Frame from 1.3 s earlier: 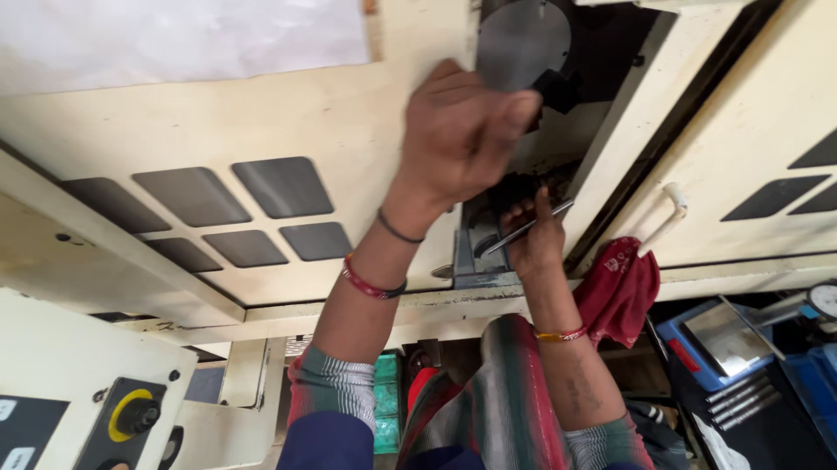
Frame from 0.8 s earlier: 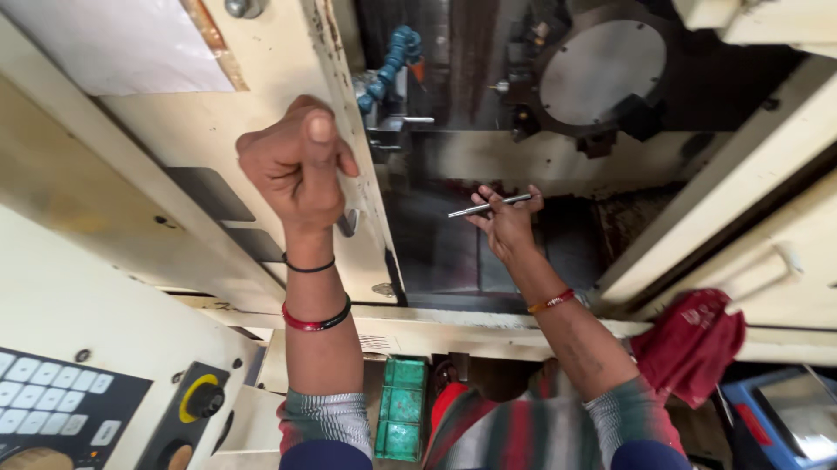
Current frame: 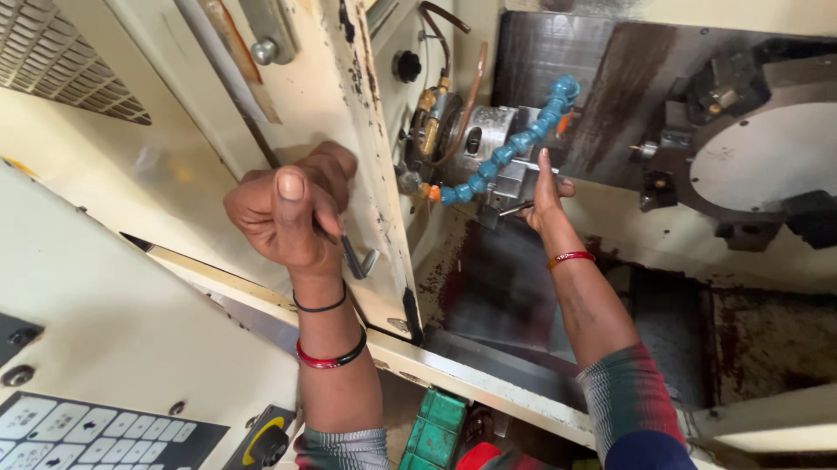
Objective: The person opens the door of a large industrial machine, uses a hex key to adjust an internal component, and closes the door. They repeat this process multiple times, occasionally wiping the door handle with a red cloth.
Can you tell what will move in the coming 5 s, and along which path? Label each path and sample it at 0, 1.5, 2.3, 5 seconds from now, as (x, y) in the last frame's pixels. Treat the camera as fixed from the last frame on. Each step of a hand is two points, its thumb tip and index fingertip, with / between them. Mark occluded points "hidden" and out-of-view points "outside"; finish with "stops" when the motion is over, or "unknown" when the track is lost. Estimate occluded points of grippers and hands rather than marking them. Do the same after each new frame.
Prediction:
cream sliding machine door: (294, 150) (326, 156) (310, 156) (699, 361)
long thin steel rod: (523, 206) (525, 223) (541, 235) outside
left hand: (284, 175)/(322, 230) (295, 180)/(333, 237) (272, 174)/(309, 218) outside
right hand: (544, 150)/(534, 166) (544, 182)/(568, 170) (544, 193)/(568, 173) outside

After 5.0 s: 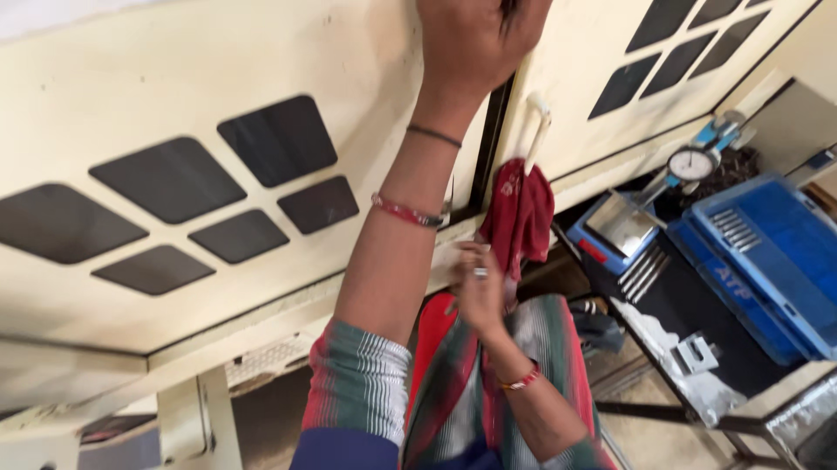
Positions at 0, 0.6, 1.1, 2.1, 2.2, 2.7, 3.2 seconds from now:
cream sliding machine door: (235, 150) (332, 104) (366, 101) (411, 87) (411, 86) (412, 78) (405, 78)
long thin steel rod: (479, 261) (603, 273) (625, 204) stops
short machined steel pin: hidden (640, 291) (650, 223) (639, 214) (641, 213) (651, 199) (651, 199)
left hand: outside/(510, 15) outside/(473, 18) outside/(480, 18) outside outside/(512, 2) outside outside
right hand: (472, 259)/(464, 251) (621, 274)/(623, 267) (625, 228)/(647, 215) (613, 226)/(628, 215) (614, 224)/(629, 213) (623, 214)/(637, 203) (625, 212)/(639, 201)

